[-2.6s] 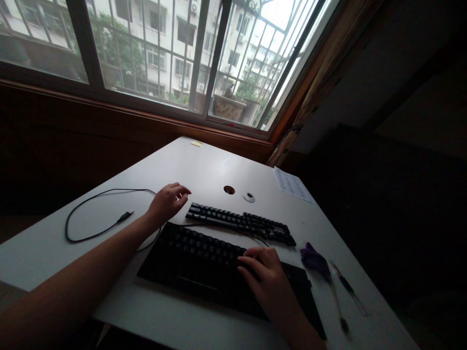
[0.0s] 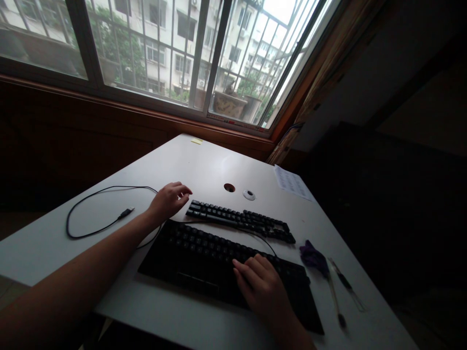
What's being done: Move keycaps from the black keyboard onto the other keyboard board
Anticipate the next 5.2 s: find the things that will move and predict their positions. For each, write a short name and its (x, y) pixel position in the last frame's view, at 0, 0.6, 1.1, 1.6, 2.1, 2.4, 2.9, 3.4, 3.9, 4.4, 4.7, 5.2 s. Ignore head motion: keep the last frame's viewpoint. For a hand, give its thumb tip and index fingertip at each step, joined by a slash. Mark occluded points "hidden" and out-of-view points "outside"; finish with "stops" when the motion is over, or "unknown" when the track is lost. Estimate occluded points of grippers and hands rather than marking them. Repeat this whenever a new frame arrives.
right hand: (239, 269)/(232, 264) (238, 268)/(232, 268) (238, 267)/(237, 280) (250, 263)/(241, 259) (249, 268)/(238, 265) (249, 270)/(237, 267) (250, 269)/(237, 266) (259, 256)/(247, 249) (257, 217)/(251, 207) (255, 217)/(248, 209) (254, 216)/(247, 210) (251, 207)/(244, 203)

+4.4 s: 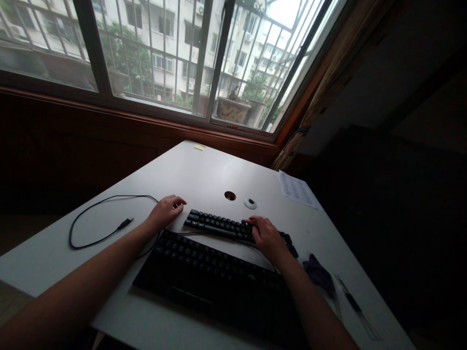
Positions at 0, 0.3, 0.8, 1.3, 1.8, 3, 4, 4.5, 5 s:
black keycap: (244, 223) (244, 221) (241, 216) (241, 215) (243, 240) (236, 282) (236, 286) hidden hidden
right hand: (255, 228)/(248, 219) (254, 228)/(246, 221) (250, 218)/(243, 213) (244, 216)/(241, 213) (246, 242)/(246, 240) (241, 284)/(235, 287) (242, 284)/(237, 288) (252, 284)/(243, 282) (245, 286)/(237, 285)

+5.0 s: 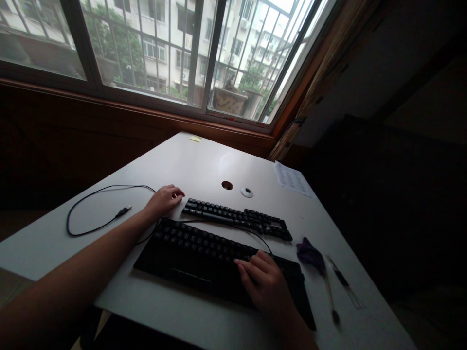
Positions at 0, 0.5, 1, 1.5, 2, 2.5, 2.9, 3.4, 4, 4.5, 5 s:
right hand: (242, 265)/(234, 265) (239, 267)/(242, 282) (239, 266)/(244, 284) (240, 266)/(244, 284) (239, 266)/(245, 285) (240, 265)/(245, 285) (238, 265)/(243, 284) (241, 265)/(234, 267) (239, 267)/(230, 260) (244, 265)/(236, 264) (264, 251)/(256, 248)

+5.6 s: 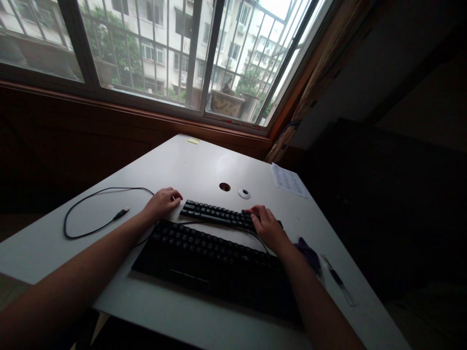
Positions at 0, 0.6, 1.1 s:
right hand: (253, 216)/(251, 212) (248, 214)/(246, 210) (249, 206)/(245, 202)

